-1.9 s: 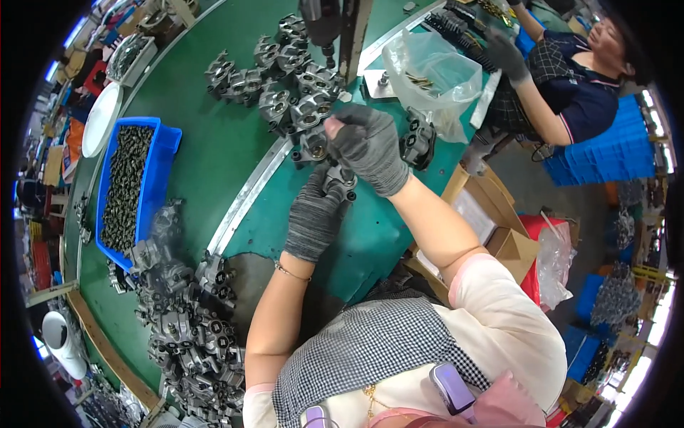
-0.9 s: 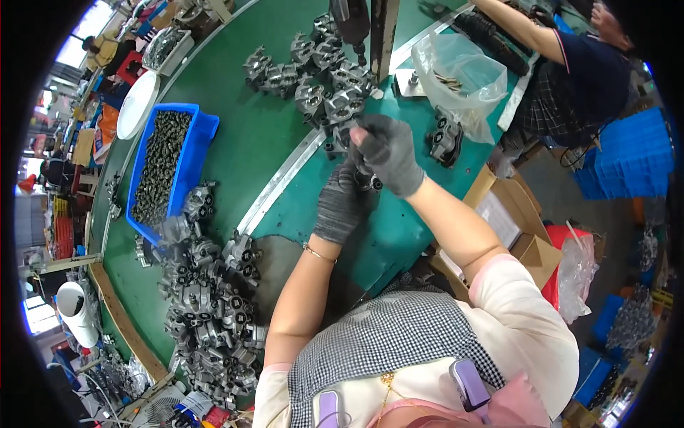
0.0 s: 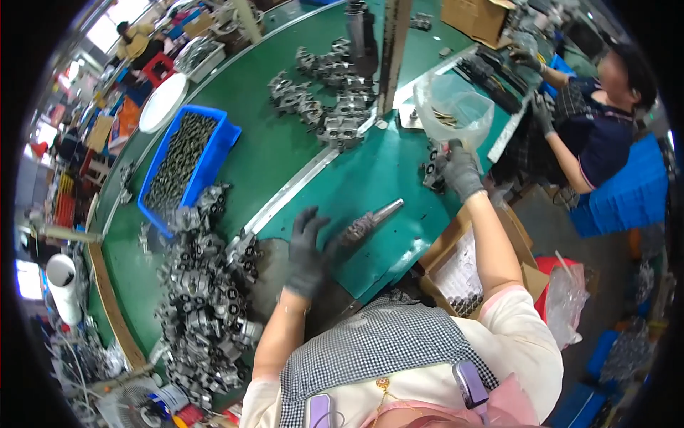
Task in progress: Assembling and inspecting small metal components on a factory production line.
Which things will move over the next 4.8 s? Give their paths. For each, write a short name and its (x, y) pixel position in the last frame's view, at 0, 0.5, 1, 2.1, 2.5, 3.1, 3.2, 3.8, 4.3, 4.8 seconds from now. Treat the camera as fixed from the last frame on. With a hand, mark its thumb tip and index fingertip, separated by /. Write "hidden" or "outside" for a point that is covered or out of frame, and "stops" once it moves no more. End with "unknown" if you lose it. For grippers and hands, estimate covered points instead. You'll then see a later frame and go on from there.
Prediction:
metal caliper with black bracket: (436, 169) (310, 274) (314, 291) hidden hidden hidden hidden hidden hidden (301, 314)
left hand: (331, 237)/(324, 217) (305, 338)/(294, 331) (259, 409)/(251, 410) outside (245, 412)/(239, 418) (242, 411)/(241, 408) (234, 411)/(232, 410) outside outside outside
right hand: (438, 155)/(446, 151) (324, 266)/(314, 253) (325, 277)/(305, 277) (206, 297)/(186, 295) (191, 319)/(180, 326) (202, 330)/(188, 330) (207, 325)/(194, 322) (206, 323)/(191, 315) (180, 360)/(164, 354) (228, 340)/(211, 334)

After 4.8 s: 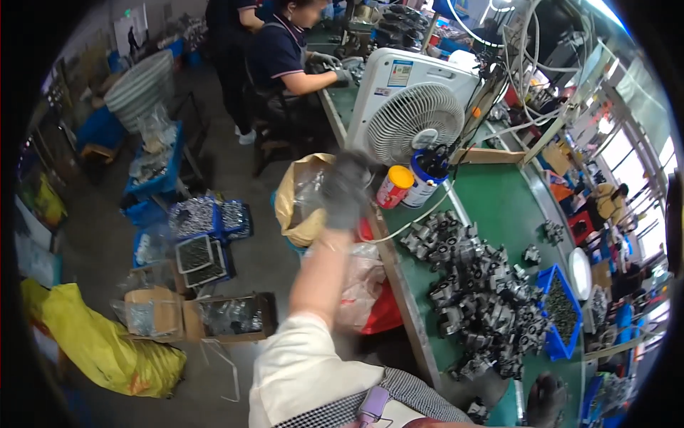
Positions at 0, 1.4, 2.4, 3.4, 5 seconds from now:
metal caliper with black bracket: (479, 411) (479, 411) (477, 413) (476, 410) outside
left hand: (360, 170)/(361, 163) (464, 424)/(465, 420) (460, 422)/(482, 408) (469, 407)/(479, 400) (506, 352)/(514, 346)
right hand: (529, 385)/(537, 374) (465, 427)/(469, 426) (474, 422)/(479, 420) (470, 416)/(489, 408) outside

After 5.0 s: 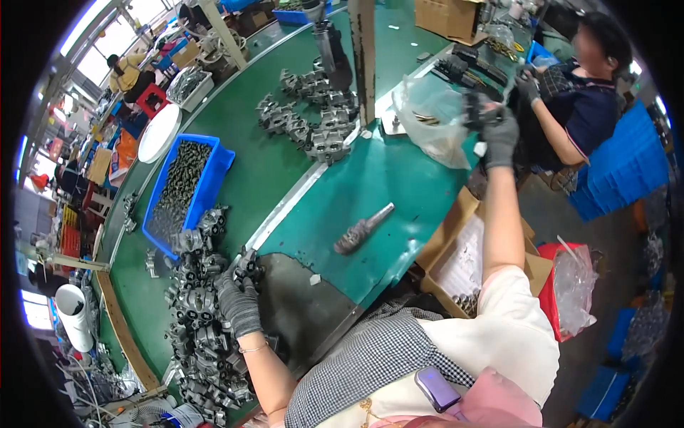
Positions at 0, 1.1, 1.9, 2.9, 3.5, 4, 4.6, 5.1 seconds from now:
steel punch with wrapped handle: (362, 229) (362, 229) (362, 229) (362, 229) (362, 229) (339, 221) (300, 207) (303, 223)
grey cast metal caliper housing: (248, 266) (274, 262) (270, 263) (301, 253) (320, 226) (319, 219) (324, 228) (312, 211)
left hand: (242, 279)/(232, 270) (273, 260)/(265, 250) (251, 251)/(261, 246) (300, 255)/(288, 237) (324, 247)/(305, 222) (322, 235)/(320, 216) (323, 244)/(319, 228) (329, 240)/(305, 216)
right hand: (484, 103)/(483, 104) (473, 282)/(475, 274) (465, 298)/(473, 286) (425, 243)/(420, 235) (335, 246)/(320, 239) (357, 192)/(354, 185) (298, 189)/(302, 184) (291, 219)/(294, 212)

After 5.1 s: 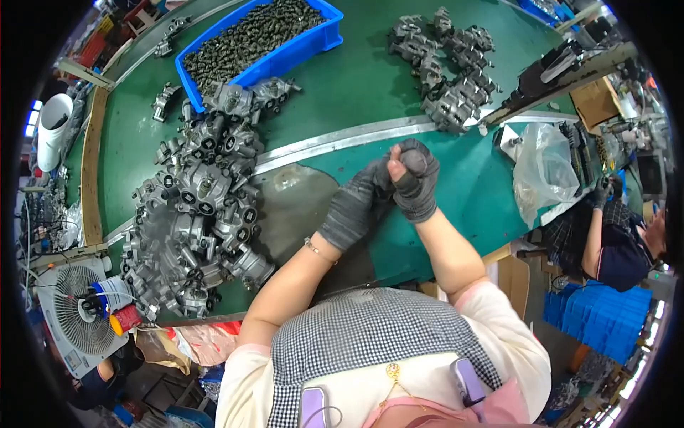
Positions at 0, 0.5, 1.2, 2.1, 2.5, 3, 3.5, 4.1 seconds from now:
steel punch with wrapped handle: (400, 178) (541, 226) (485, 322) (465, 337) (482, 292) (468, 266) (430, 202) (447, 173)
grey cast metal caliper housing: (393, 160) (397, 134) stops
grey cast metal caliper housing: hidden hidden (317, 190) (368, 196) (397, 198) (405, 198) (395, 187) (397, 187)
left hand: (391, 201)/(387, 162) (322, 158)/(301, 122) (346, 213)/(348, 185) (366, 216)/(362, 181) (394, 217)/(389, 179) (401, 220)/(406, 192) (391, 206)/(401, 189) (388, 210)/(394, 192)
right hand: (387, 162)/(392, 156) (565, 220)/(572, 205) (492, 285)/(491, 284) (440, 325)/(438, 319) (471, 289)/(471, 286) (415, 202)/(423, 197) (438, 163)/(434, 174) (453, 134)/(442, 146)

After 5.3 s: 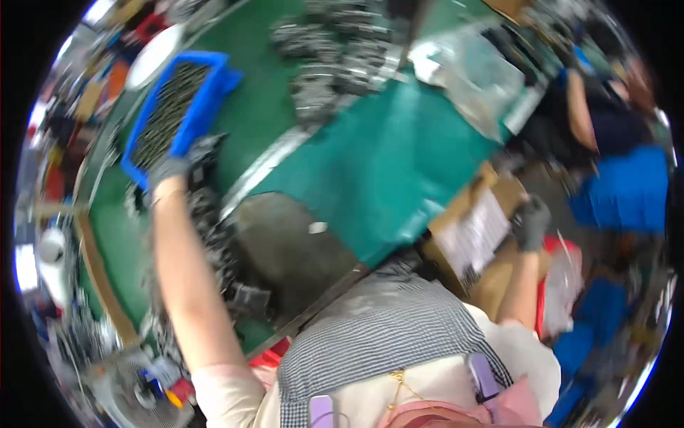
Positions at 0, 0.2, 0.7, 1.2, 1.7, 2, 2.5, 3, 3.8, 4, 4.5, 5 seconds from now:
steel punch with wrapped handle: (492, 270) (499, 277) (482, 281) (486, 285) (476, 260) (463, 233) (397, 123) (373, 140) (509, 219) (501, 246) (488, 282) (477, 265)
grey cast metal caliper housing: hidden (177, 180) (271, 156) (298, 169) (363, 166) (370, 172) (373, 168) (371, 172) (333, 116) stops
grey cast metal caliper housing: hidden hidden hidden (223, 177) (223, 177) (223, 177) (223, 177) (223, 177) (223, 177) (213, 147) (290, 162) (366, 182)
left hand: (203, 140)/(191, 134) (185, 167)/(170, 169) (273, 156)/(267, 126) (283, 173)/(270, 152) (360, 186)/(348, 151) (366, 191)/(355, 160) (371, 193)/(370, 173) (371, 192)/(369, 172) (222, 154)/(211, 159) (237, 162)/(225, 147) (289, 166)/(284, 148) (364, 194)/(359, 163)
right hand: (523, 194)/(519, 200) (490, 240)/(491, 242) (454, 272)/(459, 256) (457, 272)/(460, 266) (474, 208)/(477, 210) (380, 175)/(388, 171) (408, 77)/(399, 91) (376, 112)/(378, 114) (513, 184)/(511, 186) (479, 253)/(483, 252) (457, 272)/(456, 266) (451, 218)/(455, 214)

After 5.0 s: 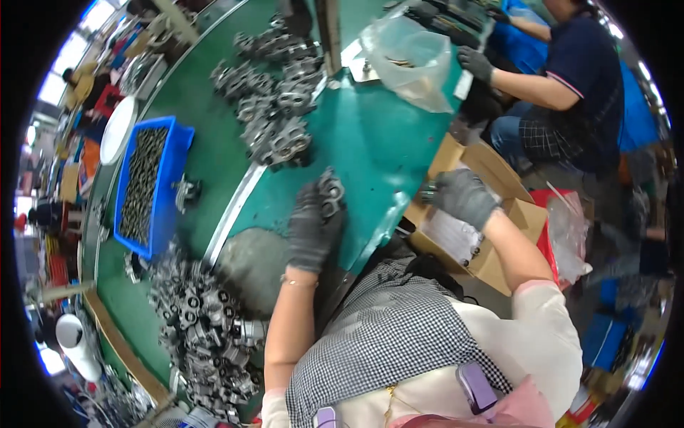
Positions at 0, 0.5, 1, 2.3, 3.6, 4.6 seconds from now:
steel punch with wrapped handle: (473, 241) (432, 217) (335, 166) hidden hidden hidden
grey cast metal caliper housing: (330, 195) (332, 191) (334, 192) (304, 165) stops
grey cast metal caliper housing: (187, 193) (187, 193) (187, 193) (183, 189) (331, 204) (322, 191)
left hand: (335, 207)/(320, 180) (343, 210)/(334, 192) (346, 211)/(329, 187) (178, 194)/(174, 177) (340, 222)/(316, 192) (330, 214)/(327, 194)
right hand: (427, 203)/(431, 198) (329, 154)/(336, 150) (305, 158)/(308, 156) (475, 248)/(478, 244) (414, 203)/(426, 195) (347, 164)/(349, 158)

